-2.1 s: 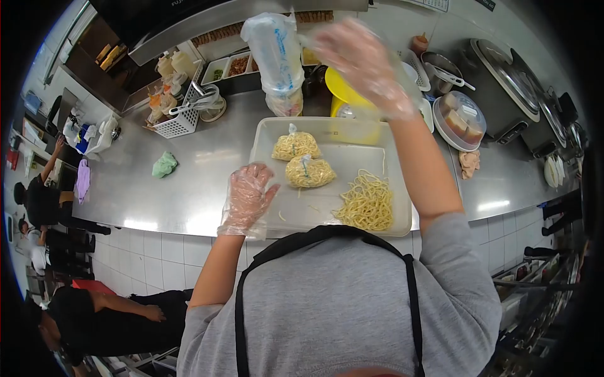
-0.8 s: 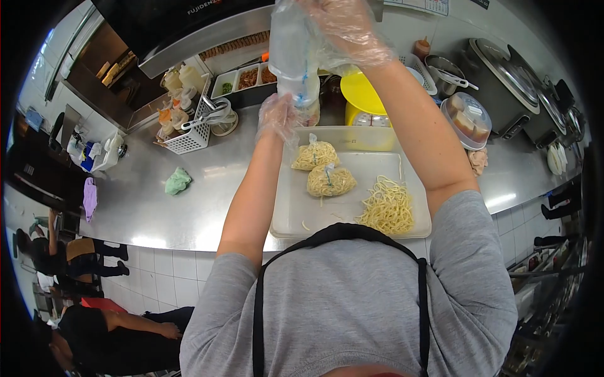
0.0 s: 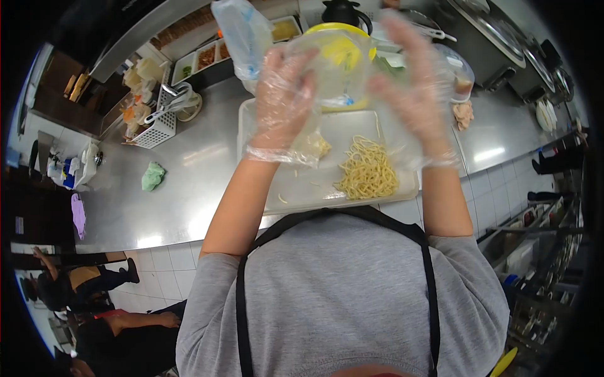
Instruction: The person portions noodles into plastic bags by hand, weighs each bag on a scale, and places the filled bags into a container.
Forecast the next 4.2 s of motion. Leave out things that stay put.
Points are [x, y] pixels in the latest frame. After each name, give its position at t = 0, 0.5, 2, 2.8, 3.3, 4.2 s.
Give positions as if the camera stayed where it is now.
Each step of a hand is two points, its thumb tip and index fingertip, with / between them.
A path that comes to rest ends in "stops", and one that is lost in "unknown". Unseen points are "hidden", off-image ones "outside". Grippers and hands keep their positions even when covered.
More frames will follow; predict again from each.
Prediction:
clear plastic portion bag: [330, 68] [295, 83] [327, 87] [347, 112] [349, 118] [337, 125]
bunch of yellow noodles: [366, 171] [363, 174] [358, 191] [358, 142] [349, 122] [332, 131]
left hand: [307, 75]/[314, 52] [269, 100]/[272, 79] [301, 110]/[307, 93] [354, 148]/[364, 112] [345, 121]/[339, 91] [321, 119]/[319, 93]
right hand: [377, 65]/[395, 27] [354, 160]/[366, 146] [363, 204]/[358, 189] [351, 119]/[355, 115] [358, 115]/[351, 89] [374, 156]/[376, 151]

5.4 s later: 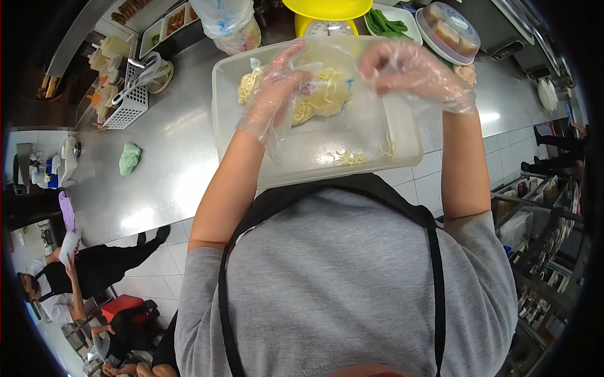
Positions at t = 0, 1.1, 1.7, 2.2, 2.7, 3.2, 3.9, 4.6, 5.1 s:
clear plastic portion bag: [327, 85] [326, 77] [326, 130] [323, 121] [307, 92] [307, 104] [285, 90] [280, 60] [295, 89]
bunch of yellow noodles: [327, 93] [323, 93] [330, 161] [304, 150] [303, 128] [311, 135] [287, 94] [290, 105] [292, 113]
left hand: [306, 74]/[304, 47] [308, 78]/[306, 48] [338, 144]/[350, 111] [328, 126]/[330, 133] [313, 98]/[323, 98] [327, 106]/[328, 93] [258, 53]/[262, 53] [282, 64]/[280, 57] [281, 86]/[282, 79]
right hand: [377, 101]/[368, 88] [342, 97]/[323, 33] [313, 85]/[308, 69] outside outside [291, 64]/[288, 41] [291, 114]/[282, 52] [294, 96]/[277, 49] [369, 81]/[365, 55]

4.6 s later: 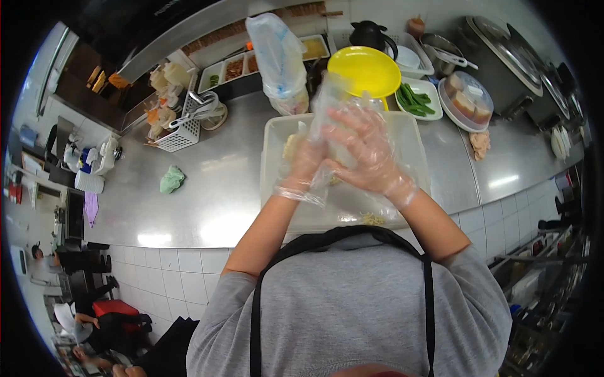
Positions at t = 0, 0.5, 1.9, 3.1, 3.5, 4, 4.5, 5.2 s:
clear plastic portion bag: [326, 132] [332, 156] [344, 142] [347, 167] [345, 166] [347, 168] [339, 159] [356, 154]
bunch of yellow noodles: [328, 168] [329, 175] [346, 150] [346, 173] [345, 171] [346, 172] [338, 164] [357, 158]
left hand: [326, 134]/[324, 127] [323, 152]/[325, 146] [340, 129]/[337, 134] [342, 148]/[343, 141] [343, 146]/[343, 138] [342, 148]/[340, 139] [331, 144]/[329, 139] [302, 116]/[283, 105]
right hand: [333, 162]/[326, 125] [390, 154]/[390, 133] [356, 140]/[351, 133] [351, 157]/[352, 148] [347, 149]/[351, 146] [348, 148]/[351, 146] [345, 151]/[347, 136] [352, 153]/[356, 136]

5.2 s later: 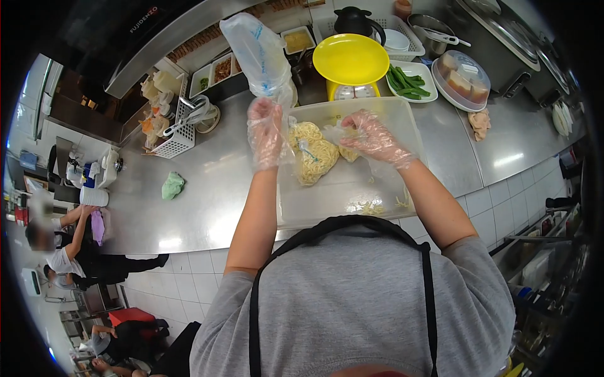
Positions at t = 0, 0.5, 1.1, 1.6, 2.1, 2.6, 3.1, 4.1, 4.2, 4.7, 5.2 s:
clear plastic portion bag: [347, 144] [353, 137] [353, 137] [353, 137] [354, 137] [355, 137] [356, 137] [370, 103] [369, 104] [366, 112] [366, 116]
bunch of yellow noodles: [349, 149] [354, 138] [354, 138] [354, 138] [355, 138] [355, 139] [356, 139] hidden hidden hidden hidden
knotted bag of noodles: [303, 135] [303, 135] [303, 135] [307, 136] [293, 121] [321, 142] [304, 142] [312, 141] [312, 140] [311, 141] [318, 140]
knotted bag of noodles: [317, 160] [317, 160] [317, 173] [317, 180] [333, 153] [326, 111] [330, 125] [345, 123] [346, 123] [344, 128] [349, 138]
left hand: [289, 111]/[270, 102] [329, 126]/[267, 99] [314, 141]/[302, 135] [313, 150]/[305, 137] [271, 119]/[293, 101] [285, 117]/[316, 110] [284, 119]/[313, 108] [288, 117]/[318, 112] [288, 118]/[319, 115] [289, 120]/[316, 114] [286, 116]/[317, 117]
right hand: [343, 143]/[347, 126] [320, 185]/[317, 185] [330, 181]/[316, 144] [335, 193]/[314, 168] [331, 157]/[332, 133] [338, 127]/[335, 107] [346, 135]/[348, 114] [353, 109]/[361, 96] [354, 109]/[362, 97] [351, 116]/[356, 107] [352, 113]/[358, 107]

